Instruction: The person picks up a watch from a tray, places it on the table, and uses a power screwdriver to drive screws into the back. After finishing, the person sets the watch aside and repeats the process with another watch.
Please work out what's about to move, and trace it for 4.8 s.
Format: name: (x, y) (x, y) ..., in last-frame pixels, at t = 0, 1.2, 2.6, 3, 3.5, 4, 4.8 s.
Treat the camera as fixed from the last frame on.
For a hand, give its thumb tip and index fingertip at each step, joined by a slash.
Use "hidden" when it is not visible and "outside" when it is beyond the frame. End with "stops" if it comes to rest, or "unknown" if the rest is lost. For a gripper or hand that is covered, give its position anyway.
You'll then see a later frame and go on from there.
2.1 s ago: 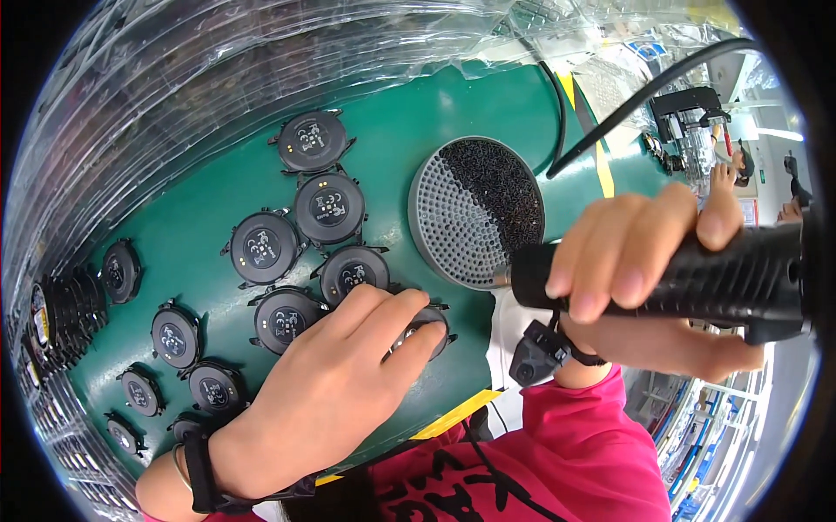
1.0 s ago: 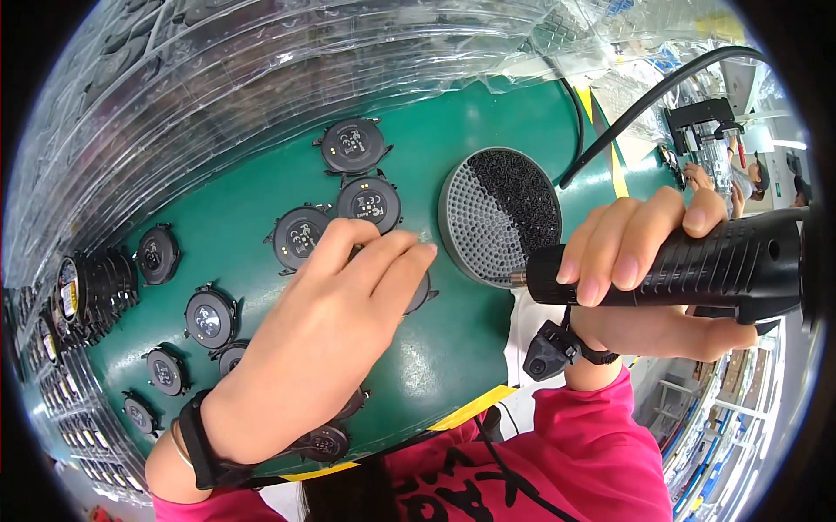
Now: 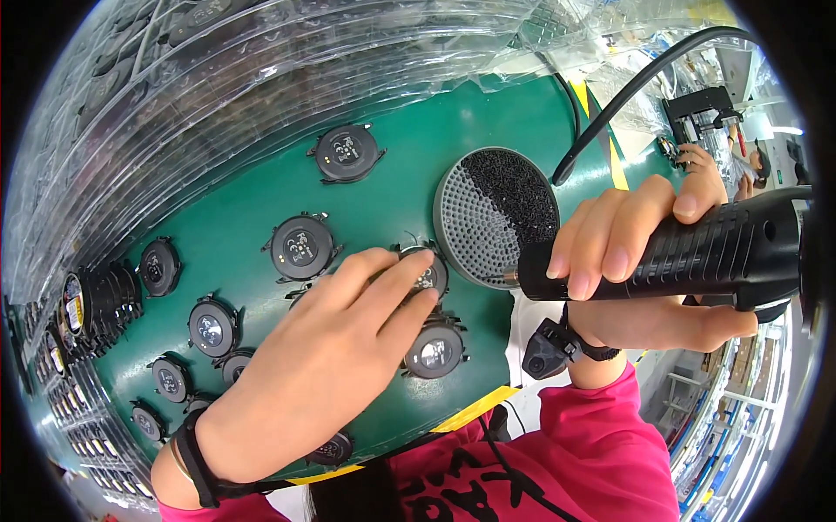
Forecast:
black power screwdriver: (669, 258) (651, 285) (660, 269) (661, 273) (657, 292) (678, 253) (687, 211)
round black watch case: (418, 273) (442, 283) (446, 282) (446, 283) (447, 284) (434, 281) (429, 290)
left hand: (366, 337)/(421, 285) (434, 339)/(451, 311) (440, 334)/(451, 320) (437, 331)/(447, 316) (438, 329)/(446, 316) (426, 320)/(435, 310) (419, 330)/(427, 320)
right hand: (757, 356)/(691, 189) (741, 388)/(696, 241) (771, 316)/(708, 186) (766, 330)/(715, 194) (768, 378)/(713, 209) (767, 317)/(697, 184) (732, 289)/(640, 177)

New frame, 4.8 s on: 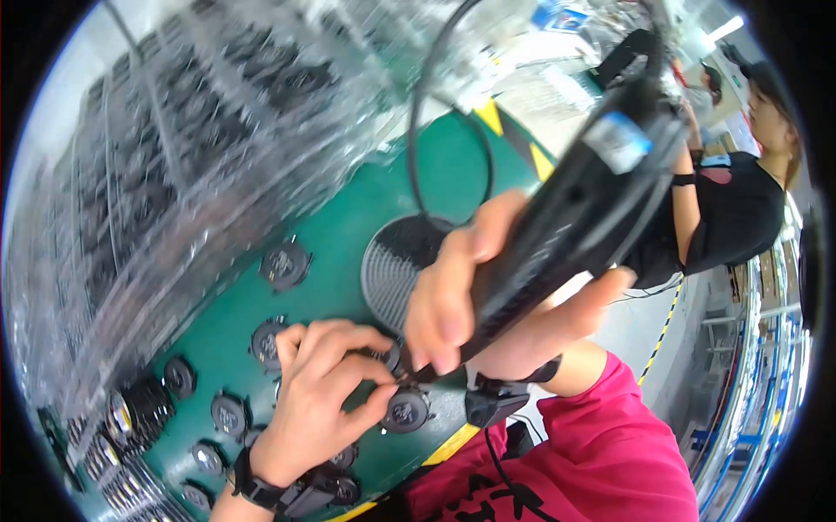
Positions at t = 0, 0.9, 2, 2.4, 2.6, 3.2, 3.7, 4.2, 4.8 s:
black power screwdriver: (549, 241) hidden hidden hidden hidden (399, 135) (457, 221) (468, 233) (472, 238)
left hand: (381, 392)/(378, 385) (271, 380)/(262, 375) unknown
right hand: (648, 290)/(477, 237) (370, 194)/(287, 240) unknown

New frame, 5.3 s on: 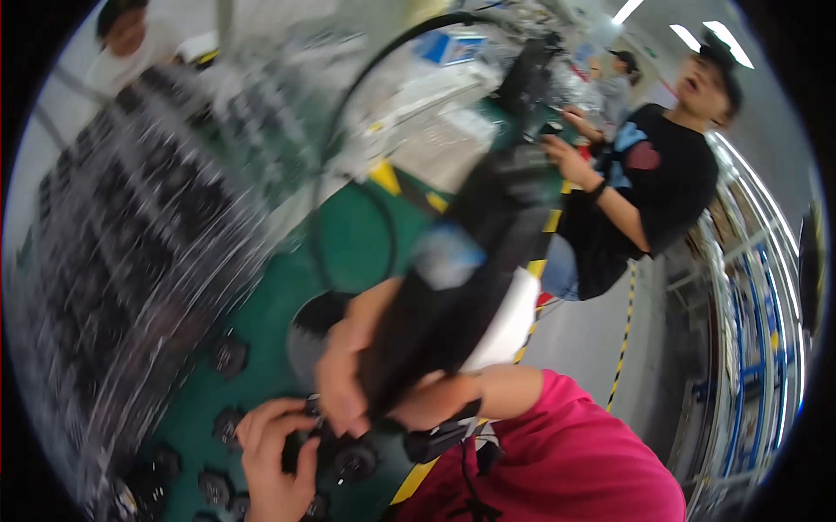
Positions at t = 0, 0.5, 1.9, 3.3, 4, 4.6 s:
black power screwdriver: (451, 287) (400, 366) (381, 393) (382, 340) (378, 356) (361, 396)
left hand: (311, 442)/(302, 425) (330, 444)/(324, 417) unknown
right hand: (465, 393)/(324, 331) (498, 445)/(366, 341) (470, 486)/(363, 365) (510, 395)/(340, 297) (500, 426)/(342, 323) (462, 478)/(316, 371)

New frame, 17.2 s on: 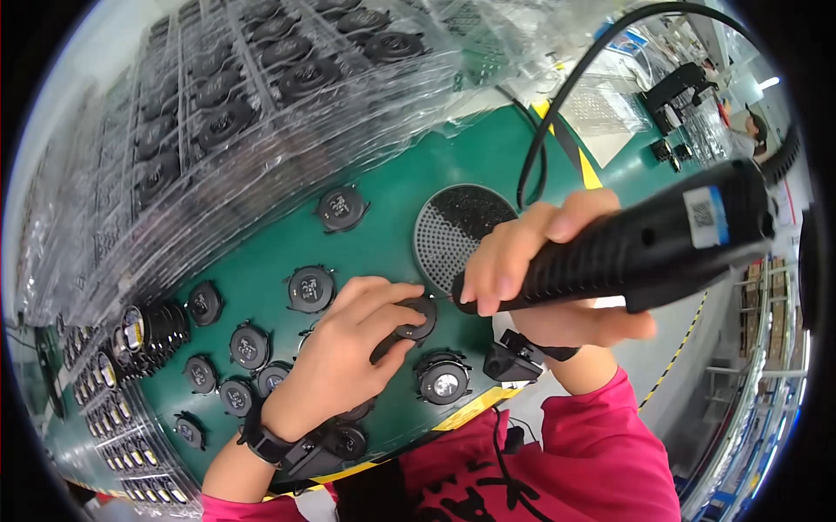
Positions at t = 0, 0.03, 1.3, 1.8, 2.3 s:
black power screwdriver: (620, 251) (618, 254) (539, 295) (559, 259) (571, 225)
right hand: (662, 347)/(558, 223) (663, 353)/(561, 224) (613, 430)/(519, 253) (663, 366)/(536, 212) (679, 326)/(549, 171)

